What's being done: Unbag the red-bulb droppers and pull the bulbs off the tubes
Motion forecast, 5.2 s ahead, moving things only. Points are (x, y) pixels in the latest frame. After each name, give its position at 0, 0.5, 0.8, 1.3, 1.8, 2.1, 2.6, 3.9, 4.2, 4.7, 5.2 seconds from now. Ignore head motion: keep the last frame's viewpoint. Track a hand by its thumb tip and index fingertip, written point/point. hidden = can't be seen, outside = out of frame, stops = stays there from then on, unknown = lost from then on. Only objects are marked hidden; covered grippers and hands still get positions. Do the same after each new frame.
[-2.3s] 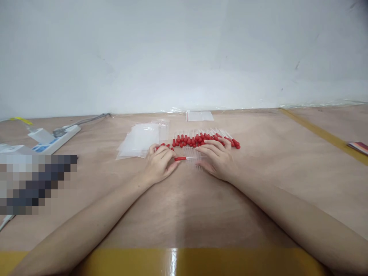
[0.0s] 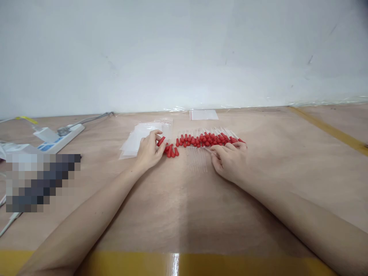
clear glass dropper tube: (208, 150) (204, 157) hidden hidden hidden hidden hidden hidden hidden hidden hidden
red rubber bulb: (178, 143) (178, 143) (178, 143) (175, 139) (181, 154) (185, 159) (188, 164) (161, 143) (160, 135) hidden hidden
clear glass dropper tube: hidden hidden hidden (176, 128) (193, 153) (195, 158) (193, 163) (199, 151) (204, 151) hidden hidden
left hand: (165, 142)/(164, 133) (166, 140)/(166, 143) (170, 134)/(168, 138) (175, 137)/(173, 139) (179, 154)/(181, 150) (185, 160)/(186, 156) (191, 165)/(187, 164) (158, 141)/(162, 148) (163, 136)/(161, 131) (164, 131)/(160, 136) (185, 140)/(178, 139)
right hand: (215, 153)/(211, 151) (205, 163)/(208, 159) (207, 159)/(209, 155) (210, 155)/(212, 154) (205, 161)/(206, 144) (200, 160)/(197, 153) (197, 164)/(196, 163) (210, 153)/(204, 153) (211, 152)/(208, 152) (201, 169)/(201, 156) (213, 148)/(213, 145)

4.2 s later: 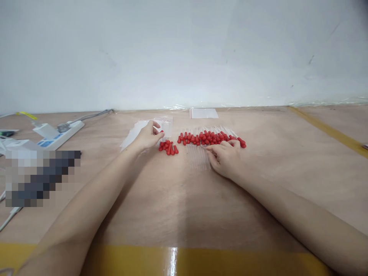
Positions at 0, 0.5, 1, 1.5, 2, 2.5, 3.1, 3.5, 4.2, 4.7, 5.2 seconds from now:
red rubber bulb: (179, 140) (179, 140) (179, 140) (174, 121) (184, 161) (186, 158) (188, 165) (187, 168) (182, 171) (149, 134) (157, 141)
clear glass dropper tube: hidden hidden hidden (175, 112) (197, 159) (196, 158) (194, 165) (193, 168) (192, 170) (206, 146) (206, 151)
left hand: (163, 134)/(161, 129) (164, 129)/(160, 134) (184, 138)/(178, 137) (174, 129)/(171, 131) (182, 163)/(180, 161) (186, 161)/(185, 156) (190, 166)/(188, 164) (187, 169)/(186, 170) (184, 167)/(179, 179) (150, 134)/(154, 133) (157, 135)/(157, 134)
right hand: (211, 150)/(207, 150) (200, 167)/(201, 154) (212, 146)/(212, 143) (212, 145)/(212, 143) (204, 158)/(203, 148) (200, 159)/(197, 156) (197, 166)/(198, 164) (200, 167)/(198, 170) (205, 169)/(196, 173) (215, 149)/(212, 148) (208, 156)/(208, 155)

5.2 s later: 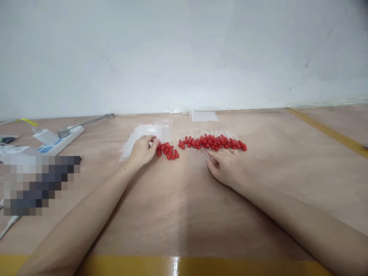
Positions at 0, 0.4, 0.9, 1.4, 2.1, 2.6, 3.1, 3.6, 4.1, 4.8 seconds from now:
red rubber bulb: (180, 143) (183, 140) (187, 136) (179, 159) (187, 169) (185, 178) (153, 143) (155, 145) hidden hidden
clear glass dropper tube: hidden hidden hidden (194, 154) (193, 170) (193, 177) (209, 148) (203, 157) hidden hidden
left hand: (158, 140)/(157, 138) (187, 144)/(185, 139) (193, 139)/(192, 136) (173, 166)/(179, 160) (191, 172)/(189, 171) (187, 179)/(185, 180) (154, 147)/(157, 141) (155, 142)/(156, 140) (191, 143)/(188, 141) (186, 146)/(182, 150)
right hand: (209, 160)/(209, 159) (206, 159)/(207, 159) (215, 149)/(212, 149) (206, 161)/(204, 146) (196, 172)/(194, 171) (200, 176)/(196, 179) (215, 155)/(209, 150) (202, 163)/(203, 157) (198, 167)/(200, 156) (210, 151)/(219, 134)

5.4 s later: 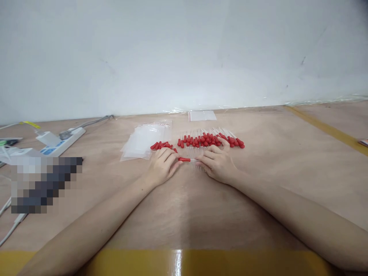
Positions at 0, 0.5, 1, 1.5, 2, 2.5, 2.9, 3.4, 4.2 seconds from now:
red rubber bulb: (185, 159) (188, 167) (186, 171) (184, 174) (152, 136) (157, 142) hidden hidden hidden
clear glass dropper tube: (196, 161) (193, 166) (192, 170) (191, 172) (204, 146) (198, 153) hidden hidden hidden
red rubber bulb: hidden hidden hidden (179, 143) (179, 143) (179, 143) (182, 139) (186, 132) (187, 160)
clear glass dropper tube: hidden hidden hidden hidden hidden hidden hidden (189, 124) (196, 160)
left hand: (182, 163)/(181, 158) (189, 168)/(187, 167) (188, 171)/(184, 171) (185, 173)/(183, 175) (151, 138)/(155, 137) (158, 138)/(155, 137) (189, 138)/(182, 138) (186, 134)/(182, 137) (188, 164)/(190, 155)
right hand: (197, 162)/(197, 160) (197, 167)/(198, 166) (199, 171)/(197, 172) (204, 171)/(194, 175) (214, 151)/(209, 147) (199, 158)/(199, 154) (193, 171)/(196, 157) (196, 163)/(197, 151) (198, 161)/(197, 160)

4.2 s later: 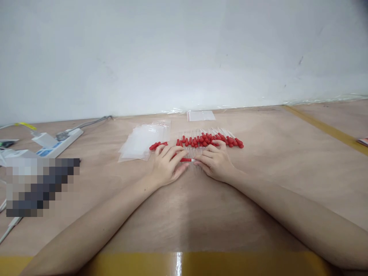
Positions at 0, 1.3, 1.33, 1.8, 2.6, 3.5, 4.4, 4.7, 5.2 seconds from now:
red rubber bulb: (186, 160) (185, 175) (185, 174) (157, 137) (156, 143) hidden hidden hidden hidden
clear glass dropper tube: (195, 160) (192, 174) (192, 174) (201, 145) (194, 160) hidden hidden hidden hidden
red rubber bulb: hidden (178, 142) (178, 142) (178, 142) (178, 142) (174, 131) (179, 156) (183, 161) (187, 170)
clear glass dropper tube: hidden hidden hidden hidden hidden hidden (193, 154) (194, 161) (192, 170)
left hand: (187, 164)/(188, 155) (186, 173)/(184, 178) (186, 173)/(184, 178) (157, 140)/(161, 136) (156, 138)/(154, 134) (178, 133)/(177, 138) (180, 157)/(176, 156) (183, 164)/(182, 160) (188, 170)/(185, 170)
right hand: (196, 162)/(196, 160) (203, 172)/(193, 177) (203, 172)/(193, 177) (208, 149)/(203, 145) (189, 169)/(194, 159) (207, 148)/(206, 148) (200, 159)/(198, 146) (195, 162)/(194, 158) (195, 170)/(195, 169)

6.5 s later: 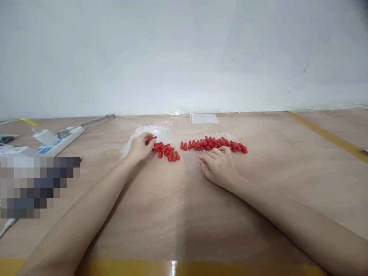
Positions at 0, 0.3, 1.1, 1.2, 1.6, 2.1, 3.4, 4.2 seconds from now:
red rubber bulb: (190, 145) (190, 145) (191, 143) (189, 142) (183, 159) (187, 167) (157, 135) hidden
clear glass dropper tube: hidden hidden hidden (193, 135) (195, 157) (193, 167) (198, 157) hidden
left hand: (155, 139)/(154, 136) (153, 136)/(154, 138) (192, 145)/(188, 146) (189, 143)/(186, 144) (177, 162)/(178, 159) (190, 170)/(192, 164) (160, 138)/(159, 131) (185, 148)/(179, 149)
right hand: (202, 160)/(201, 160) (193, 172)/(197, 163) (205, 160)/(206, 162) (206, 159)/(206, 160) (203, 166)/(198, 152) (199, 168)/(197, 166) (201, 159)/(198, 158) (193, 171)/(194, 160)

